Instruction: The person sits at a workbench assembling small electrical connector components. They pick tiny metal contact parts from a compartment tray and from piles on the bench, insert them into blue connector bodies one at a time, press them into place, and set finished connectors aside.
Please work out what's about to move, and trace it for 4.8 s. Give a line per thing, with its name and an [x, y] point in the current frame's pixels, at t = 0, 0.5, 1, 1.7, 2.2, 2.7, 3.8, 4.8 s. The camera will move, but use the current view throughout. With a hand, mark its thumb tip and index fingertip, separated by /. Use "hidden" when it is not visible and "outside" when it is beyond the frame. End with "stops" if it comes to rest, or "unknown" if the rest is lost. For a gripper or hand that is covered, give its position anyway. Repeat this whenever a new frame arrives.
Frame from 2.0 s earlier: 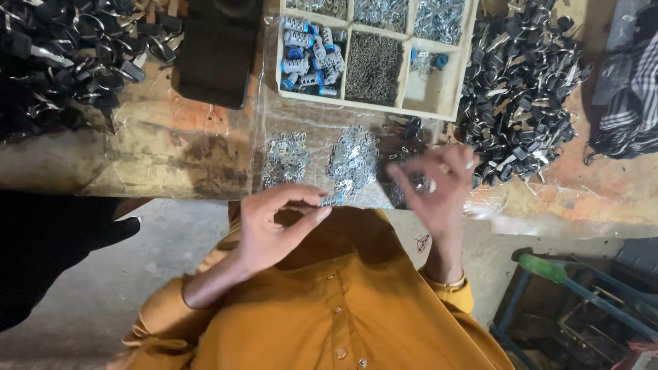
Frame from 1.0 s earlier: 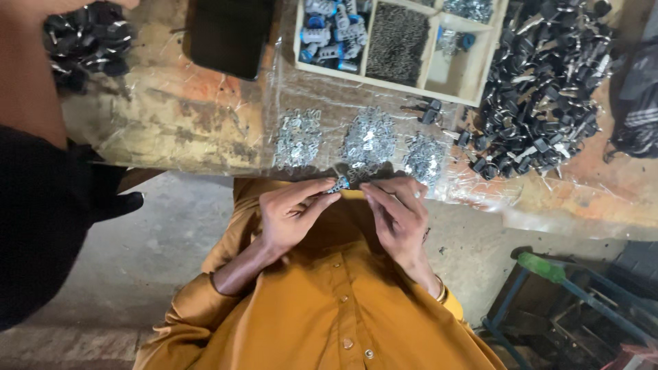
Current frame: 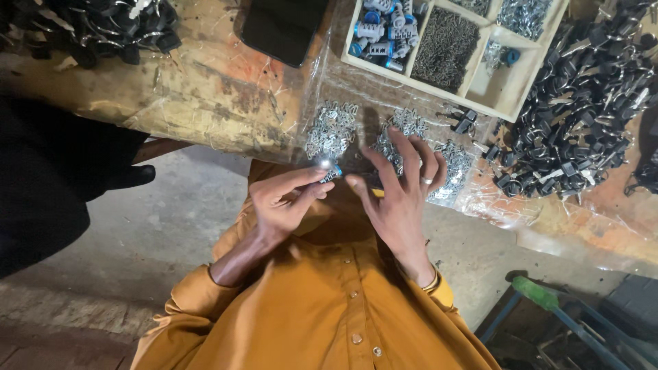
blue-capped slotted cylinder: [330, 174] [364, 181] [375, 182] [369, 180] [367, 178] [362, 182] [349, 176] [326, 179]
left hand: [321, 185]/[321, 172] [350, 190]/[355, 179] [364, 194]/[363, 179] [353, 188]/[360, 177] [357, 187]/[358, 175] [351, 193]/[355, 183] [337, 190]/[339, 171] [314, 192]/[315, 176]
right hand: [347, 177]/[365, 152] [401, 185]/[404, 179] [382, 194]/[396, 187] [410, 195]/[421, 185] [388, 194]/[392, 190] [368, 197]/[371, 187] [355, 188]/[363, 171] [347, 194]/[345, 189]

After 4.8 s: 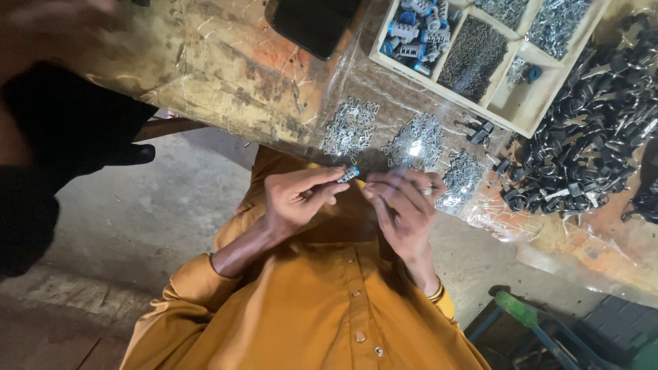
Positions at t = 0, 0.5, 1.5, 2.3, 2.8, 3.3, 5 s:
blue-capped slotted cylinder: [349, 175] [356, 179] [363, 173] [404, 194] [409, 192] [412, 199] hidden
bunch of black-headed keys: [479, 131] [479, 131] [479, 131] [482, 142] [455, 206] [428, 198] hidden
left hand: [334, 187]/[338, 170] [339, 191]/[343, 180] [351, 188]/[357, 176] [394, 200]/[403, 189] [401, 189]/[404, 180] [401, 199]/[408, 187] [383, 209]/[364, 202]
right hand: [368, 192]/[368, 187] [358, 194]/[371, 187] [370, 187]/[392, 178] [479, 141]/[492, 129] [477, 212]/[492, 202] [447, 204]/[458, 198] unknown

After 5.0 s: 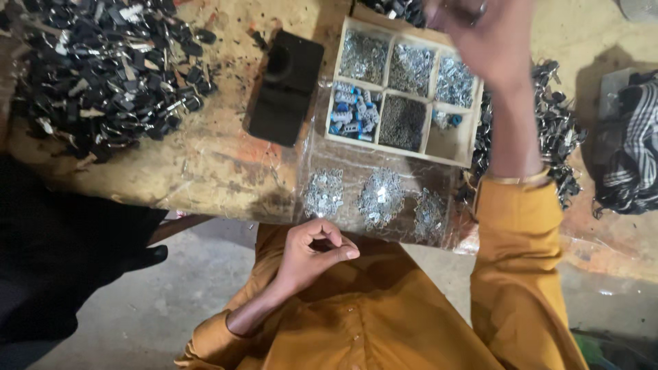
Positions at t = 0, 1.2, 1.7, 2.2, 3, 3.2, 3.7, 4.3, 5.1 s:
blue-capped slotted cylinder: hidden hidden [354, 90] [399, 116] [402, 106] stops
bunch of black-headed keys: hidden [517, 211] [444, 166] [436, 154] [423, 133] stops
left hand: [350, 249]/[334, 246] [355, 98]/[354, 74] [353, 97]/[351, 89] [396, 125]/[399, 108] [397, 116]/[398, 100] [395, 118]/[394, 102] stops

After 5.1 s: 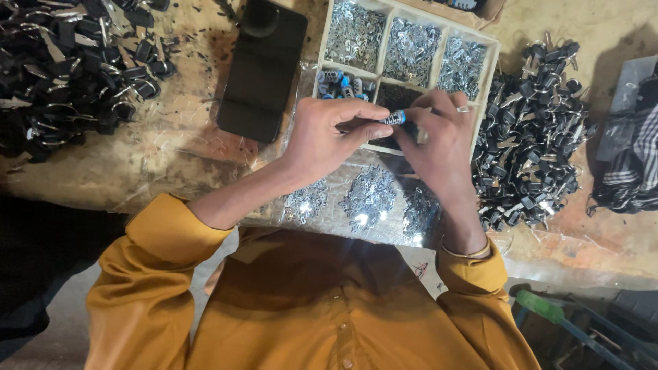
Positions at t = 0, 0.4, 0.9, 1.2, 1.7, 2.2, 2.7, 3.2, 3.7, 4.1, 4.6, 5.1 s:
blue-capped slotted cylinder: [394, 119] [395, 119] [387, 126] [385, 127] [384, 127] [382, 128] [380, 123] [387, 125] stops
right hand: [399, 129]/[403, 115] [413, 116]/[422, 107] [397, 126]/[395, 117] [394, 126]/[392, 119] [391, 126]/[389, 119] [390, 126]/[388, 122] [388, 129]/[390, 123] [398, 121]/[402, 116] [397, 119]/[401, 115] [396, 124]/[399, 117] [400, 131]/[396, 119] [402, 127]/[396, 111]

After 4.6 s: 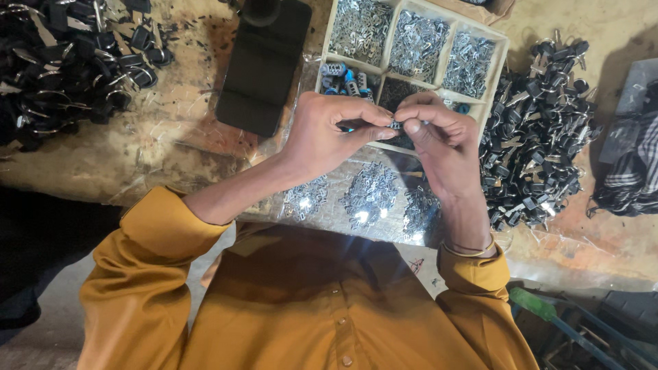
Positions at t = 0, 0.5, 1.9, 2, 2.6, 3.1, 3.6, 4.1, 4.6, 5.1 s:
blue-capped slotted cylinder: [396, 125] [393, 121] [394, 121] [398, 120] [399, 132] [318, 195] [307, 232] [342, 247] [350, 243] [328, 239]
left hand: [390, 133]/[387, 120] [386, 128]/[385, 115] [386, 129]/[386, 117] [386, 129]/[387, 118] [388, 138]/[397, 118] [312, 206]/[311, 186] [302, 242]/[300, 226] [334, 255]/[335, 239] [341, 254]/[343, 240] [319, 250]/[321, 235]
right hand: [407, 129]/[403, 116] [410, 125]/[404, 108] [419, 129]/[404, 104] [433, 125]/[420, 95] [424, 189]/[433, 178] [320, 255]/[329, 226] [322, 258]/[332, 226] [368, 242]/[369, 240] [359, 251]/[372, 245] [339, 253]/[344, 238]

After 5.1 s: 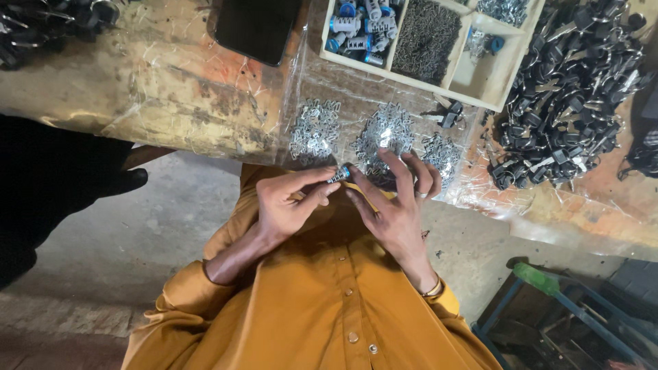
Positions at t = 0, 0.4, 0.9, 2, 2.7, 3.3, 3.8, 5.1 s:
blue-capped slotted cylinder: [338, 175] [330, 171] [338, 174] [346, 175] [333, 181] [343, 178] [319, 173] [301, 177]
left hand: [328, 187]/[330, 170] [322, 183]/[322, 166] [331, 186]/[330, 170] [337, 188]/[337, 170] [325, 194]/[324, 178] [334, 191]/[335, 172] [312, 187]/[310, 171] [291, 189]/[291, 176]
right hand: [349, 191]/[356, 172] [347, 189]/[358, 171] [361, 189]/[368, 184] [369, 187]/[376, 179] [352, 192]/[361, 181] [355, 188]/[360, 178] [336, 187]/[335, 168] [324, 189]/[319, 173]

